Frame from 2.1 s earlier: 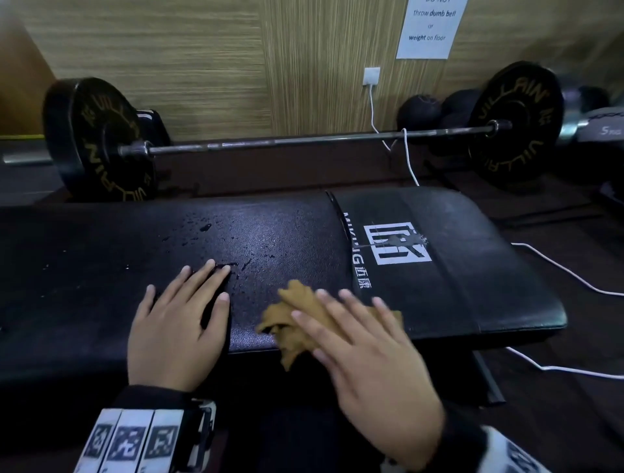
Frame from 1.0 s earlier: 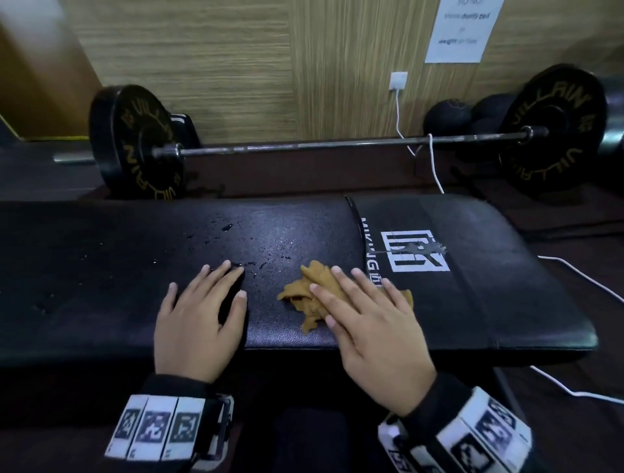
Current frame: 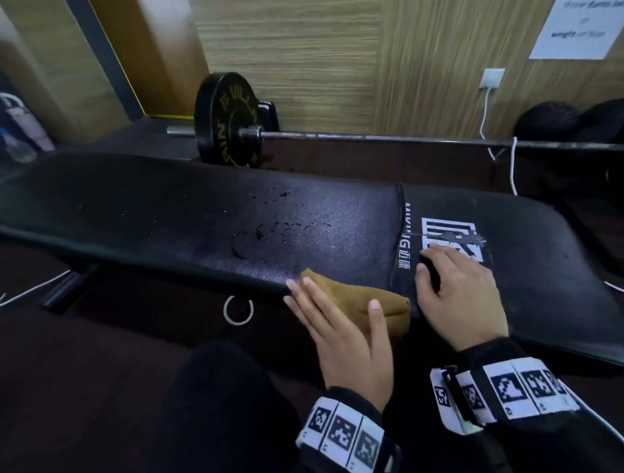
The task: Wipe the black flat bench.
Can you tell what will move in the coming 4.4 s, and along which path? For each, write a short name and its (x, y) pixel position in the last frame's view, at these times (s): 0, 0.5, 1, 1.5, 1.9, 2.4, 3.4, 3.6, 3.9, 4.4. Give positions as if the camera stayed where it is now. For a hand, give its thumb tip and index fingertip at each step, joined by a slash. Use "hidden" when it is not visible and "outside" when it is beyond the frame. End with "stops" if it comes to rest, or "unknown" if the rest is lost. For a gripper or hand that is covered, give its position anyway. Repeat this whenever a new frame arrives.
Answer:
tan cleaning cloth: (356, 304) (283, 286) (247, 272) (266, 243) (246, 272) (288, 251) (321, 261) (314, 259) (308, 258) (303, 185)
left hand: (383, 302)/(306, 278) (310, 269)/(230, 274) (269, 255)/(196, 263) (278, 217)/(259, 201) (262, 269)/(268, 240) (303, 226)/(284, 204) (313, 228)/(296, 203) (229, 229)/(222, 210) (223, 230)/(221, 209) (218, 228)/(220, 207)
right hand: (423, 268)/(424, 257) (422, 271)/(425, 257) (411, 270)/(423, 256) (409, 268)/(422, 258) (410, 268)/(421, 258) (410, 268)/(421, 258) (408, 268)/(418, 263) (356, 248)/(372, 233) (294, 265)/(290, 227) (304, 189)/(303, 171)

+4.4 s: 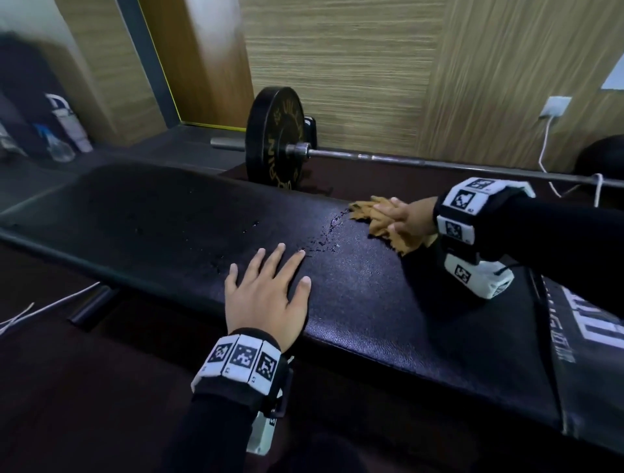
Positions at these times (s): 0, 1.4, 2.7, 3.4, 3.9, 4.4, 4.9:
tan cleaning cloth: (388, 222) (402, 255) (433, 240) (337, 211) (293, 197) (366, 237) (282, 205)
left hand: (304, 276)/(301, 247) (306, 275)/(303, 246) (279, 232)/(238, 223) (278, 234)/(238, 233) (277, 238)/(239, 232) (278, 241)/(239, 227) (279, 240)/(237, 225)
right hand: (394, 229)/(388, 206) (403, 268)/(386, 238) (422, 225)/(418, 226) (338, 206)/(324, 195) (289, 196)/(288, 191) (407, 261)/(354, 227) (299, 221)/(274, 205)

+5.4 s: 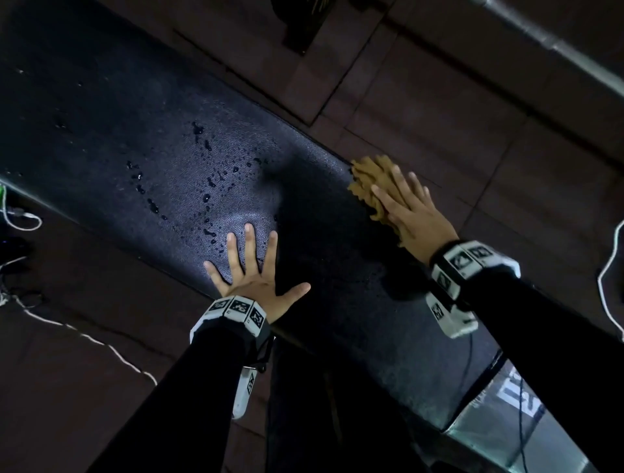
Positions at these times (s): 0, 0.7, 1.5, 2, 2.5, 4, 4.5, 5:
tan cleaning cloth: (378, 190) (346, 270) (263, 232) (309, 275) (239, 272) (230, 292) (221, 292) (146, 242)
left hand: (313, 279)/(268, 228) (309, 278)/(270, 229) (292, 240)/(256, 214) (351, 283)/(322, 253) (267, 274)/(235, 253) (222, 278)/(185, 287) (216, 280)/(178, 288) (144, 229)/(100, 234)
right hand: (398, 221)/(379, 184) (372, 261)/(377, 225) (404, 235)/(426, 206) (402, 235)/(426, 205) (402, 235)/(425, 205) (332, 186)/(358, 158) stops

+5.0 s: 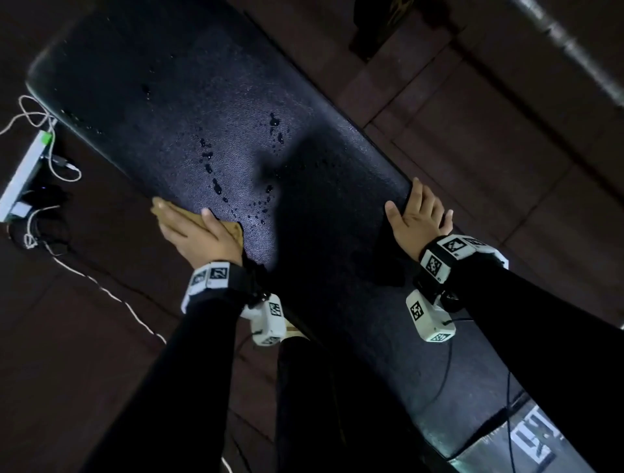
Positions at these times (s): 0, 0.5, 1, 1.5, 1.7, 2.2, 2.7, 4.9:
tan cleaning cloth: (200, 220) (227, 174) (189, 204) (256, 197) (245, 223) (210, 160) (281, 201) (277, 141)
left hand: (204, 208)/(160, 205) (263, 184)/(252, 149) (211, 213)/(203, 180) (281, 216)/(280, 182) (265, 241)/(266, 208) (244, 171)/(228, 136) (231, 183)/(220, 149) (199, 158)/(183, 135)
right hand: (389, 201)/(416, 178) (389, 202)/(416, 179) (390, 202)/(416, 178) (390, 202)/(416, 179) (390, 201)/(417, 179) (391, 202)/(417, 180) (354, 205)/(372, 170) (272, 174)/(240, 144)

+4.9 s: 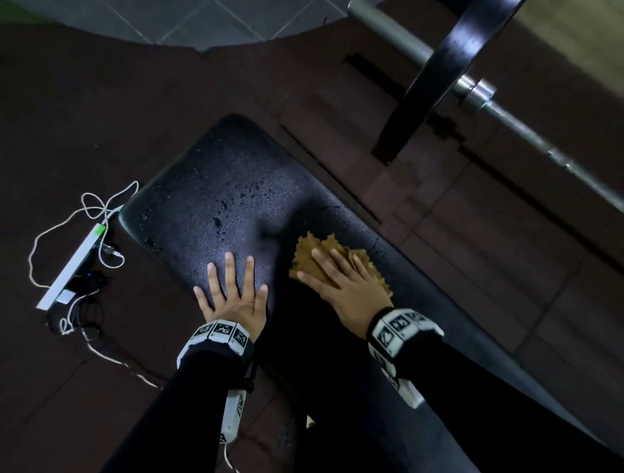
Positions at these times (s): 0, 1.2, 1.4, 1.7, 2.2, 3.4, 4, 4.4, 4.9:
tan cleaning cloth: (330, 263) (377, 238) (372, 232) (398, 254) (333, 198) (241, 150) (284, 166) (240, 149) (290, 180)
left hand: (263, 284)/(246, 258) (263, 279)/(247, 254) (265, 285)/(247, 256) (225, 260)/(213, 237) (205, 223)/(186, 213) (192, 216)/(170, 203) (206, 229)/(171, 204) (206, 229)/(170, 202) (202, 227)/(168, 203)
right hand: (326, 294)/(300, 270) (375, 240)/(386, 210) (370, 238)/(377, 209) (395, 260)/(402, 230) (329, 206)/(340, 173) (241, 183)/(216, 154) (295, 195)/(276, 154) (243, 179)/(219, 151) (293, 210)/(275, 172)

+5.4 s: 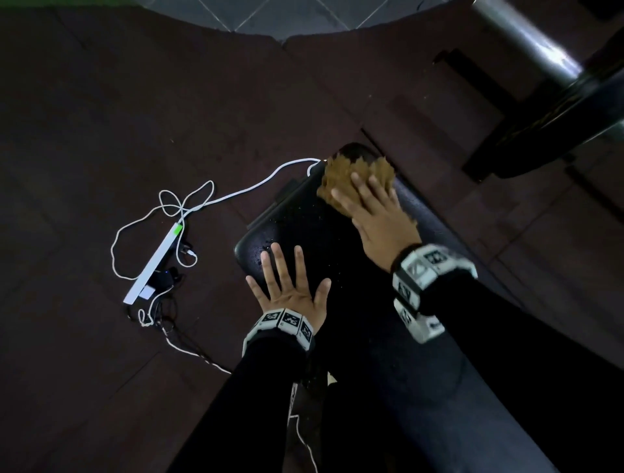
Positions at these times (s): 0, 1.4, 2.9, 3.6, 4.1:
tan cleaning cloth: (356, 183) (359, 218) (337, 298) (258, 255) (311, 337)
left hand: (325, 276)/(292, 246) (390, 238)/(378, 205) (382, 316)/(361, 286) (286, 257)/(250, 242) (322, 335)/(287, 329)
right hand: (360, 221)/(337, 188) (453, 291)/(482, 261) stops

